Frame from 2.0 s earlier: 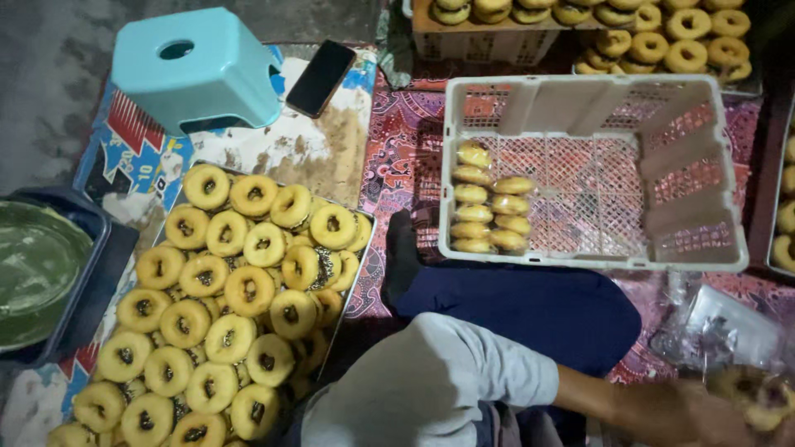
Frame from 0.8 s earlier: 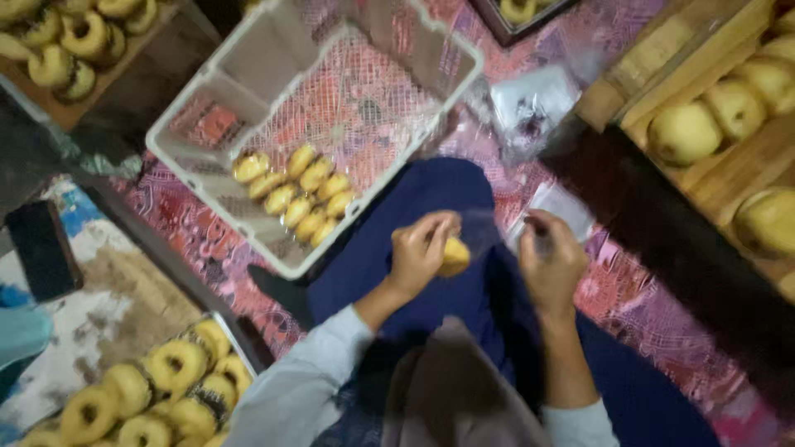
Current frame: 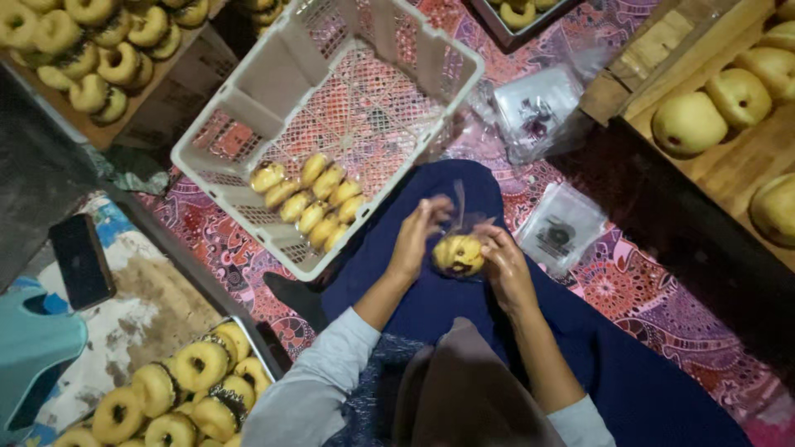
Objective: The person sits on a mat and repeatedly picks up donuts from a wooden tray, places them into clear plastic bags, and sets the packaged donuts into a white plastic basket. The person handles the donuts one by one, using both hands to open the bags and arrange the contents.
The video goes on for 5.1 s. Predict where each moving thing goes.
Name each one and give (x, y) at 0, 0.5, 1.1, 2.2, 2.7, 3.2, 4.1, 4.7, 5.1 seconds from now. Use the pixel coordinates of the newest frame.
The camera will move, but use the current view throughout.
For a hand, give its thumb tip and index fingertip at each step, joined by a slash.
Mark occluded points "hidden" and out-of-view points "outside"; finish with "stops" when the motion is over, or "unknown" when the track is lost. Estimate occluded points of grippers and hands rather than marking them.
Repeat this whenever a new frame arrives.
chocolate-topped ring donut in clear bag: (458, 255) (468, 257) (450, 253) (622, 281) hidden hidden hidden (713, 333) (713, 333)
stack of red-logo plastic bags: hidden hidden hidden outside outside outside outside (539, 189) (525, 222)
left hand: (432, 204)/(441, 194) (460, 225)/(466, 229) (430, 219)/(433, 226) (606, 79)/(601, 78) (557, 70)/(554, 74) (560, 65)/(559, 67) (525, 38)/(529, 34) (517, 190)/(503, 170) (514, 227)/(517, 223)
right hand: (484, 244)/(478, 225) (510, 200)/(506, 182) (473, 245)/(472, 237) (649, 261)/(665, 257) outside outside outside (551, 213)/(558, 189) (543, 271)/(559, 249)

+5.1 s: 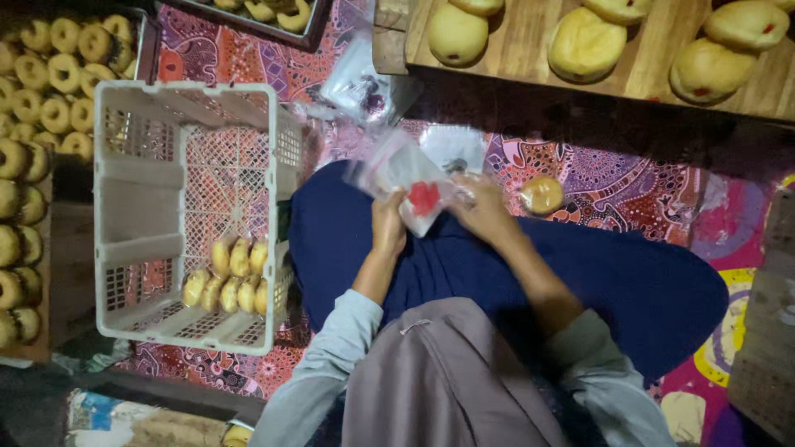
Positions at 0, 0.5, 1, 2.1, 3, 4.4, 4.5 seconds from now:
stack of red-logo plastic bags: (407, 184) (506, 170) (511, 174) stops
jam-filled donut: (586, 45) (586, 45) (586, 45) (586, 45) (497, 122) (363, 270) (348, 275)
clear red-logo plastic bag: hidden hidden hidden (511, 141) (484, 110) (364, 258) (347, 264)
left hand: (408, 189)/(412, 183) (488, 163)/(474, 147) (502, 153)/(505, 143) (493, 129)/(485, 106) (474, 109)/(515, 93) (328, 258)/(334, 249) (322, 261)/(324, 250)
right hand: (448, 212)/(451, 186) (523, 173)/(524, 164) (515, 181)/(521, 177) (519, 156)/(520, 132) (496, 147)/(519, 97) (388, 215)/(381, 201) (404, 231)/(402, 213)

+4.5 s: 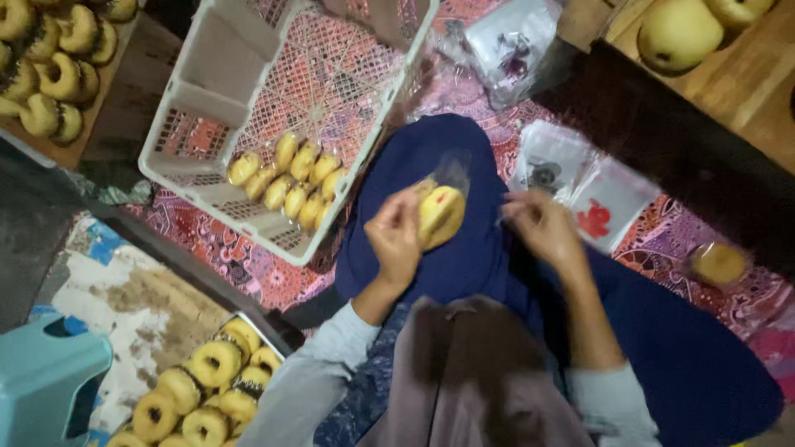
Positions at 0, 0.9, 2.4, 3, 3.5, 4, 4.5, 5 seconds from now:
jam-filled donut: (439, 216) (473, 183) (693, 240) stops
jam-filled donut: outside outside outside outside outside outside (769, 38) (511, 190)
clear red-logo plastic bag: (441, 205) (480, 182) (693, 240) stops
clear red-logo plastic bag: hidden hidden outside outside (784, 58) outside (765, 42) (513, 185)
left hand: (428, 191)/(434, 181) (444, 193)/(437, 202) (768, 113)/(773, 77) outside outside outside (751, 112)/(754, 78) (501, 156)/(510, 150)
right hand: (509, 196)/(510, 177) (499, 197)/(504, 209) (772, 120)/outside outside (794, 83)/(784, 72) outside (740, 91)/outside (538, 180)/(540, 173)

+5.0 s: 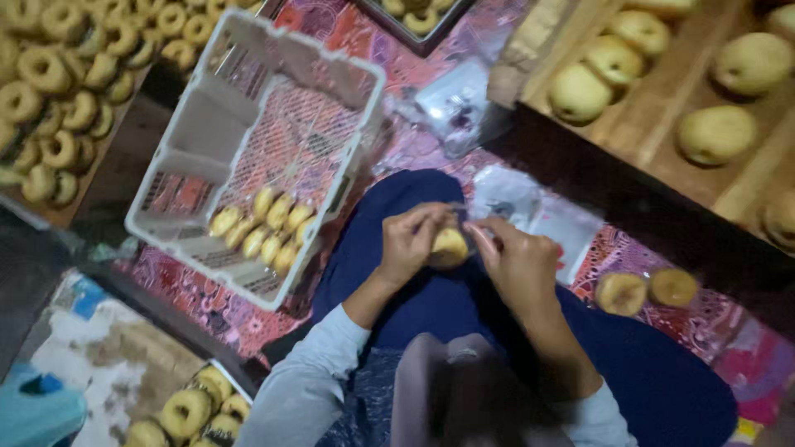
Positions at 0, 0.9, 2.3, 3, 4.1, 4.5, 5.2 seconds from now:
jam-filled donut: (447, 246) (421, 236) (624, 265) (638, 270) stops
jam-filled donut: (715, 134) (715, 134) (715, 134) (715, 134) hidden hidden (662, 162)
clear red-logo plastic bag: (447, 241) (427, 227) (623, 266) (638, 270) stops
clear red-logo plastic bag: hidden hidden hidden (616, 238) (511, 166) (463, 187) (505, 188)
left hand: (438, 217)/(446, 212) (409, 229)/(413, 215) (543, 245)/(552, 233) (592, 246)/(600, 232) (489, 144)/(494, 146) (451, 167)/(458, 165) (487, 166)/(492, 166)
right hand: (468, 237)/(471, 231) (461, 264)/(463, 233) (638, 257)/(650, 254) (613, 249)/(623, 221) (584, 201)/(589, 197) (556, 177)/(565, 177) (648, 163)/(714, 151)

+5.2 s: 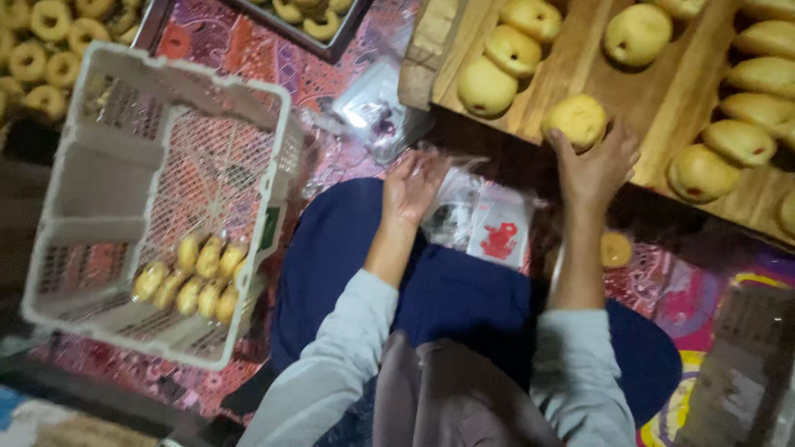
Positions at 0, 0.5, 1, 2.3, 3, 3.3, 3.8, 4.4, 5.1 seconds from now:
jam-filled donut: (575, 122) (455, 186) (443, 162) (352, 294) (369, 297) (359, 298) (325, 253) (584, 261) (605, 282)
clear red-logo plastic bag: (435, 174) (448, 181) (446, 171) (352, 294) (369, 287) (357, 288) (326, 250) (584, 261) (605, 282)
left hand: (412, 155)/(417, 154) (405, 153)/(424, 145) (469, 227)/(460, 205) (329, 289)/(325, 271) (347, 278)/(346, 277) (321, 270)/(334, 268) (297, 274)/(302, 280) (514, 210)/(524, 194) (492, 190)/(491, 173)
right hand: (564, 124)/(621, 101) (442, 220)/(477, 178) (460, 194)/(471, 157) (381, 296)/(374, 265) (396, 256)/(392, 266) (394, 266)/(386, 260) (375, 267)/(378, 268) (606, 235)/(605, 241) (533, 224)/(537, 212)

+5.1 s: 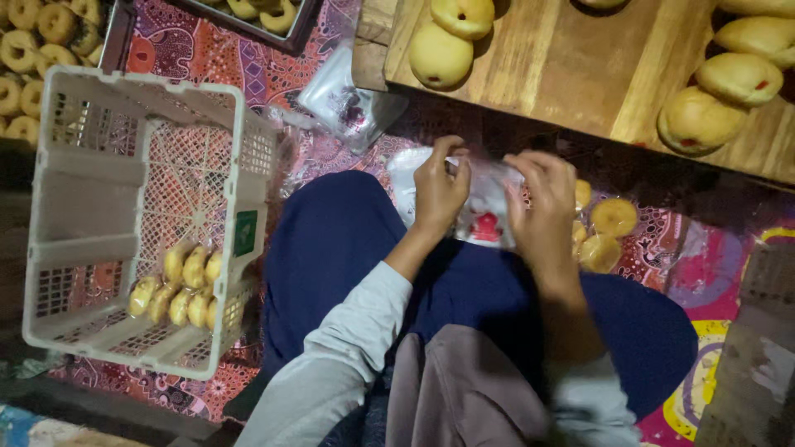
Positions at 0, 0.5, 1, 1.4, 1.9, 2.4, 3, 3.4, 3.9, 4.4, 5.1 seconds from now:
jam-filled donut: hidden outside (507, 25) (391, 123) (376, 181) (309, 311) (330, 305) (341, 301) (322, 294) (427, 237) (571, 190)
clear red-logo plastic bag: (487, 192) (468, 156) (372, 100) (400, 113) (399, 184) (328, 283) (327, 249) (344, 284) (325, 284) (426, 233) (575, 188)
left hand: (467, 160)/(463, 142) (425, 125)/(418, 110) (360, 89)/(364, 80) (371, 110)/(409, 93) (430, 257)/(416, 226) (315, 252)/(321, 243) (301, 282)/(298, 270) (306, 269)/(327, 266) (290, 284)/(295, 288) (398, 243)/(398, 244) (562, 180)/(545, 175)
right hand: (506, 190)/(509, 176) (479, 152)/(476, 138) (504, 56)/outside (412, 157)/(416, 105) (405, 196)/(408, 155) (326, 275)/(321, 265) (359, 289)/(358, 251) (362, 268)/(359, 263) (332, 266)/(338, 265) (451, 234)/(454, 219) (583, 190)/(602, 177)

